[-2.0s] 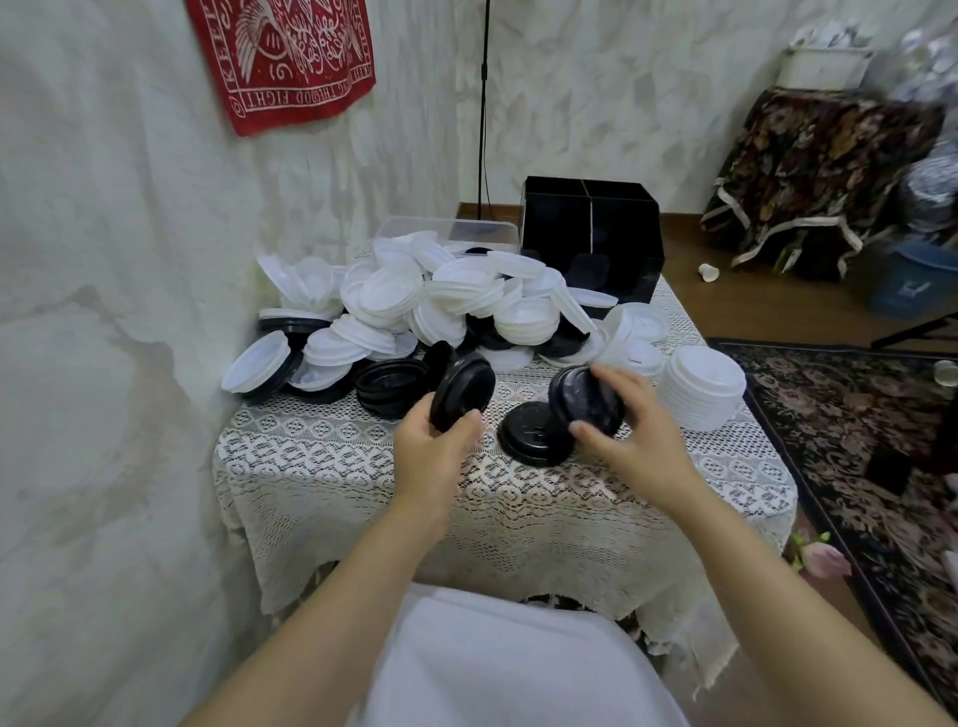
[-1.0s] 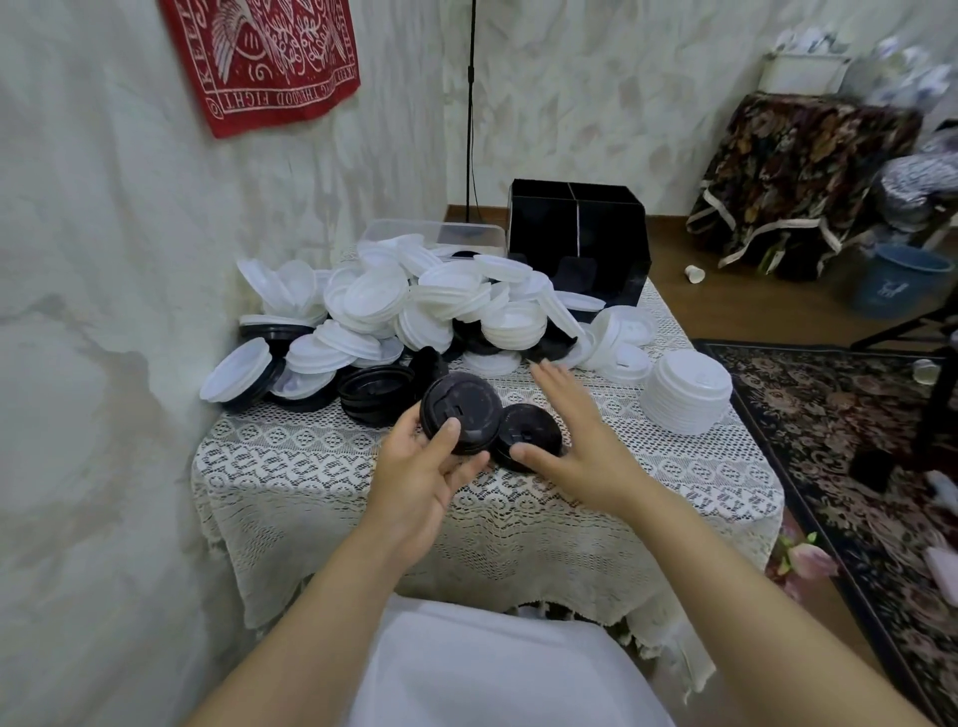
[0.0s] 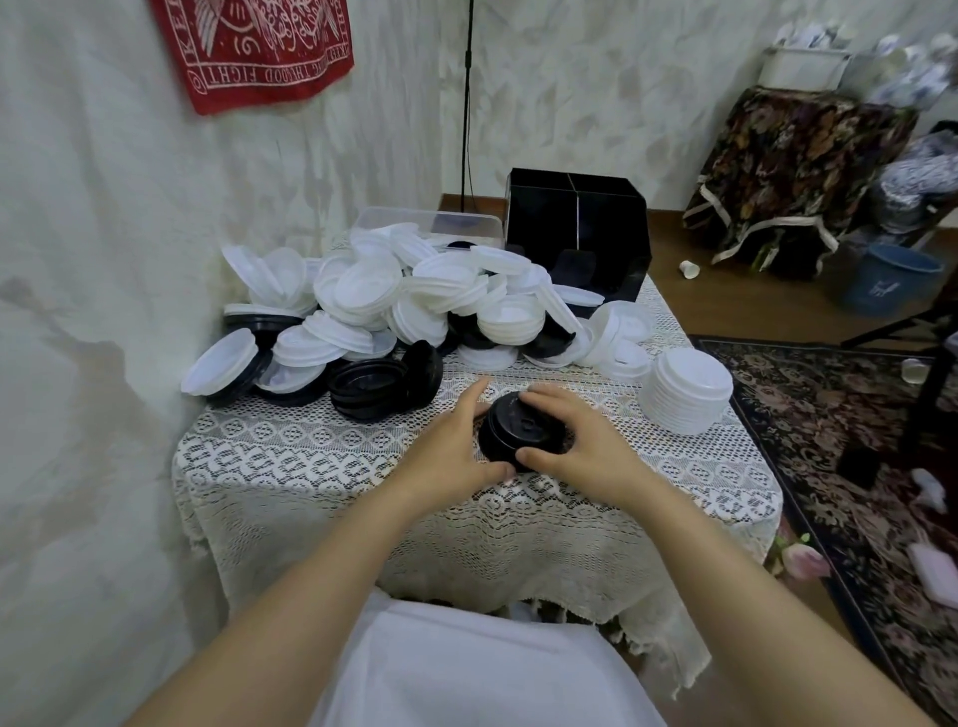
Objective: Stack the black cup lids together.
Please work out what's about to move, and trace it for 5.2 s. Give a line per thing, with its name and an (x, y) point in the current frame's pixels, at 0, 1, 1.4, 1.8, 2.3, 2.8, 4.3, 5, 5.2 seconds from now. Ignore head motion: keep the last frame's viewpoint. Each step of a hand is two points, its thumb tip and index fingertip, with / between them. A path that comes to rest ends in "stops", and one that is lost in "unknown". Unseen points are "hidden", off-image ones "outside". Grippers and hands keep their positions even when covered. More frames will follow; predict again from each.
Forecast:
stack of black cup lids: (518, 436) (519, 432) (524, 422) (518, 411) (513, 419) (513, 419) (514, 413) (511, 410) (497, 411)
black cup lid: (525, 423) (520, 421) (523, 413) (519, 401) hidden hidden hidden hidden hidden
black cup lid: (422, 373) (422, 373) (426, 369) (473, 370) (512, 359) (537, 367) (518, 401) (515, 401) (499, 402)
left hand: (521, 470)/(488, 370) (511, 437)/(503, 392) (441, 391)/(431, 354) (454, 360)/(453, 344) (488, 365)/(484, 340) (497, 373)/(512, 354) (490, 412)/(511, 372) (447, 383)/(452, 339) (390, 397)/(385, 362)
right hand: (516, 454)/(517, 390) (523, 454)/(523, 399) (525, 443)/(530, 392) (516, 429)/(528, 376) (480, 388)/(526, 326) (505, 392)/(537, 332) (505, 439)/(520, 374) (509, 424)/(516, 369) (501, 423)/(509, 366)

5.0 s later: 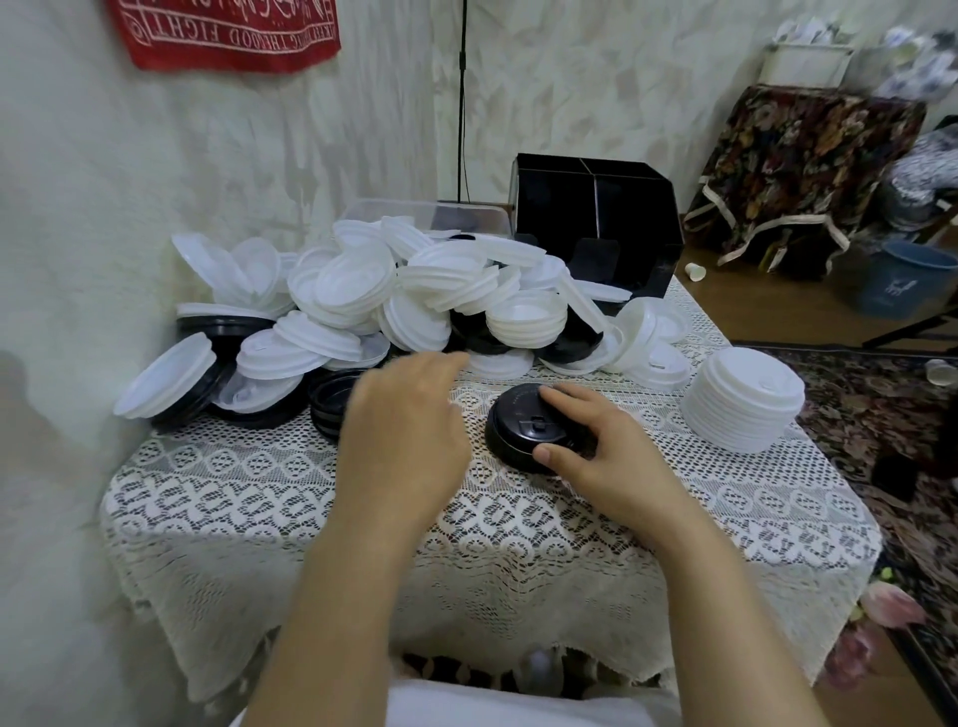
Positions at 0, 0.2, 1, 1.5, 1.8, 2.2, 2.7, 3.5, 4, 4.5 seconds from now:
stack of black cup lids: (536, 429) (517, 431) (514, 437) (514, 437) (514, 437) (514, 437) (514, 437) (515, 428) stops
black cup lid: (537, 417) (517, 419) (515, 414) hidden hidden hidden hidden hidden hidden hidden
black cup lid: (341, 394) (367, 394) (406, 328) (498, 382) (500, 387) (525, 378) (533, 378) (518, 408) stops
black cup lid: hidden hidden hidden hidden hidden (446, 463) (427, 454) (427, 454) (427, 454) (416, 459)
left hand: (453, 397)/(459, 341) (382, 416)/(375, 371) (372, 330)/(394, 325) (458, 353)/(489, 350) (446, 349)/(469, 349) (474, 362)/(492, 372) (437, 371)/(449, 374) (481, 413)/(472, 360) (502, 432)/(503, 379) (436, 511)/(422, 378)
right hand: (531, 446)/(536, 377) (521, 446)/(527, 373) (506, 404)/(541, 316) (473, 435)/(500, 328) (476, 435)/(507, 329) (482, 414)/(533, 323) (517, 422)/(545, 334) (505, 449)/(515, 371) (508, 455)/(515, 383) (511, 450)/(520, 378)

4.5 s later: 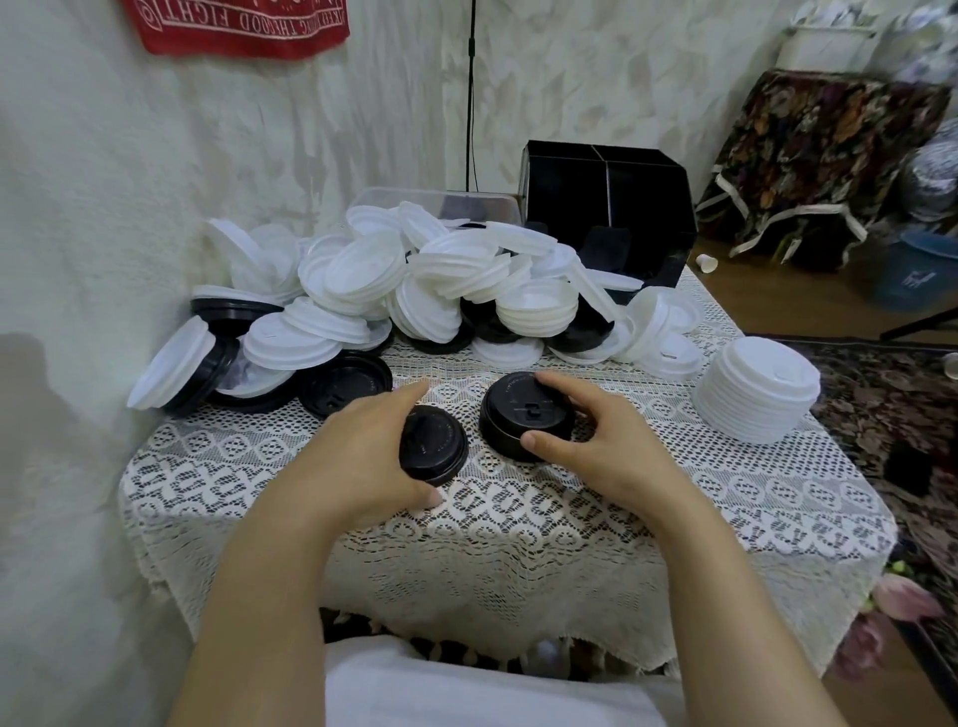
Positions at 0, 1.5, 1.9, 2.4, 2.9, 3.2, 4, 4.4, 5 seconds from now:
black cup lid: (427, 445) (530, 401) (527, 402) (527, 402) hidden hidden hidden hidden hidden
black cup lid: (346, 384) (346, 384) (343, 383) (353, 375) (472, 353) (545, 355) (525, 396) (526, 397) hidden
black cup lid: hidden hidden hidden (360, 395) (360, 395) (360, 395) (367, 367) (446, 365) (512, 366)
left hand: (445, 497)/(432, 366) (508, 419)/(505, 366) (377, 422)/(369, 383) (388, 374)/(385, 379) (444, 366)/(464, 354) (380, 363)/(385, 344) (379, 370)/(383, 380) (399, 345)/(425, 345) (413, 348)/(438, 348)
right hand: (521, 437)/(530, 366) (541, 436)/(547, 359) (500, 435)/(528, 356) (500, 433)/(527, 359) (474, 418)/(524, 299) (520, 396)/(551, 312) (504, 432)/(520, 354) (499, 432)/(518, 356) (483, 411)/(513, 311)

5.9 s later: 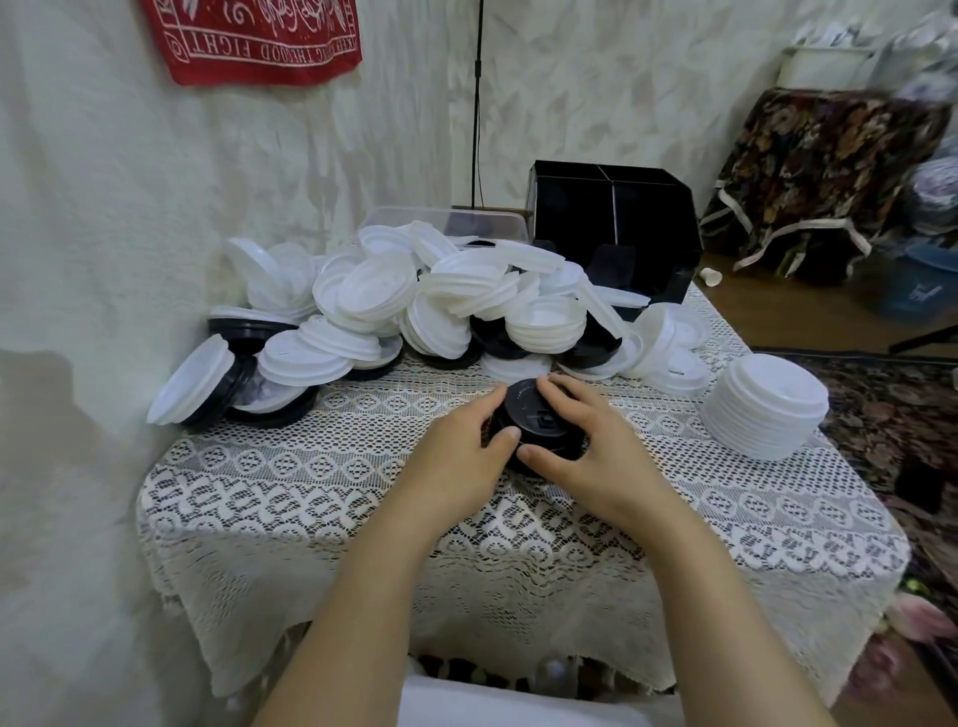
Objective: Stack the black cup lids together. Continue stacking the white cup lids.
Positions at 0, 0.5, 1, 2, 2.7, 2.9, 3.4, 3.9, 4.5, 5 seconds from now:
stack of black cup lids: (537, 426) (535, 422) (646, 406) stops
black cup lid: (540, 411) (541, 407) (649, 392) (658, 392) stops
short stack of white cup lids: (472, 270) (472, 270) (472, 270) (464, 256) (498, 423) (495, 439) (505, 426) (504, 408) (495, 414) (498, 413)
white cup lid: hidden hidden hidden hidden (472, 280) (472, 280) (472, 280) (472, 280) (469, 275) (441, 262)
left hand: (516, 423)/(529, 374) (518, 421)/(529, 377) (600, 434)/(596, 387) (455, 260)/(450, 228) (519, 384)/(497, 348) (522, 399)/(509, 358) (483, 414)/(498, 378) (429, 346)/(431, 324) (471, 305)/(467, 308) (433, 277)/(433, 279)
right hand: (517, 447)/(534, 371) (511, 457)/(537, 365) (606, 429)/(658, 364) (578, 397)/(612, 333) (519, 461)/(505, 364) (509, 499)/(496, 377) (496, 480)/(514, 351) (491, 448)/(506, 359) (479, 449)/(497, 367) (478, 449)/(496, 367)

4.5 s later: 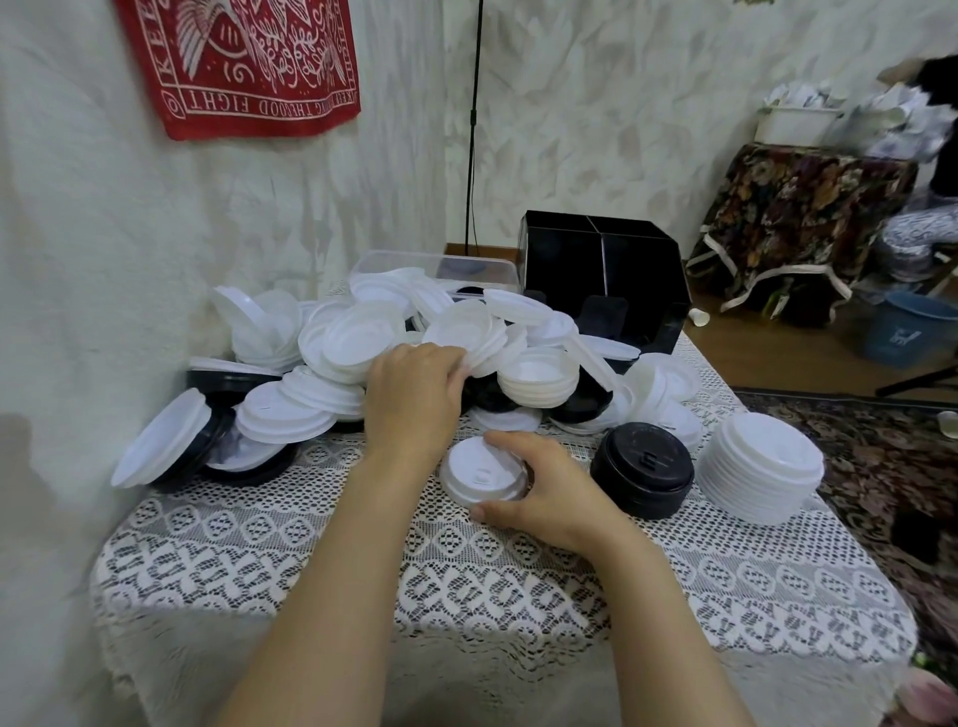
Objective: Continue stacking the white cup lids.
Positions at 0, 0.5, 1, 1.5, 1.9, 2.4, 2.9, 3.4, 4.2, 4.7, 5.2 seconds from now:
short stack of white cup lids: (484, 472) (486, 472) (481, 479) (481, 479) (481, 479) (481, 478) (503, 482) (504, 492) (502, 504) (500, 495) (500, 493)
white cup lid: (458, 330) (430, 318) (455, 387) (471, 467) (501, 449) (482, 465) (504, 470) (506, 482) hidden hidden hidden
white cup lid: (500, 349) (500, 349) (500, 349) (500, 349) (500, 349) (500, 349) (488, 338) (461, 403) (518, 449) (501, 479) (502, 479)
left hand: (461, 359)/(456, 361) (421, 331)/(422, 333) (417, 349)/(432, 342) (456, 374)/(494, 397) (397, 360)/(416, 359) (435, 370)/(450, 370) (479, 354)/(482, 371) (426, 349)/(446, 343) (421, 367)/(450, 381) (376, 379)/(402, 373) (418, 340)/(415, 343)
right hand: (466, 511)/(486, 421) (465, 512)/(485, 421) (465, 515)/(493, 403) (465, 534)/(470, 405) (481, 482)/(497, 409) (451, 506)/(469, 440) (483, 521)/(486, 449) (475, 529)/(488, 438) (485, 503)/(505, 399) (473, 523)/(479, 448) (480, 511)/(479, 447)

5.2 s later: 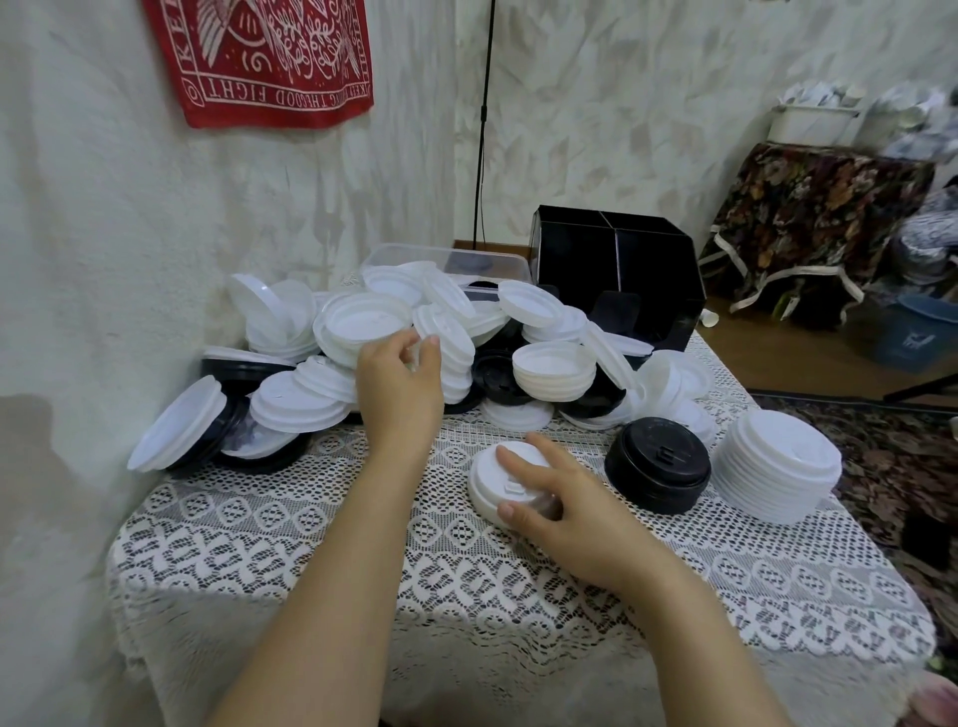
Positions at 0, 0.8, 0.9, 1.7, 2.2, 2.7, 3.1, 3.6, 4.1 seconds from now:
white cup lid: (442, 336) (499, 354) (506, 370) (516, 467) (516, 472) (518, 471) (522, 482) (520, 476) (520, 471)
nested white cup lids: (554, 370) (554, 370) (554, 370) (554, 370) (554, 370) (554, 370) (558, 370) (539, 371) (515, 360)
left hand: (432, 332)/(429, 335) (477, 385)/(493, 379) (497, 402)/(512, 380) (454, 404)/(464, 408) (515, 500)/(530, 440) (508, 393)/(517, 369) (549, 375)/(551, 377) (544, 381)/(541, 387) (474, 353)/(492, 335)
right hand: (493, 503)/(492, 441) (493, 442)/(548, 352) (481, 437)/(545, 349) (497, 506)/(510, 418) (500, 514)/(510, 429) (495, 518)/(510, 426) (494, 520)/(497, 440) (496, 515)/(507, 425) (495, 510)/(519, 412)

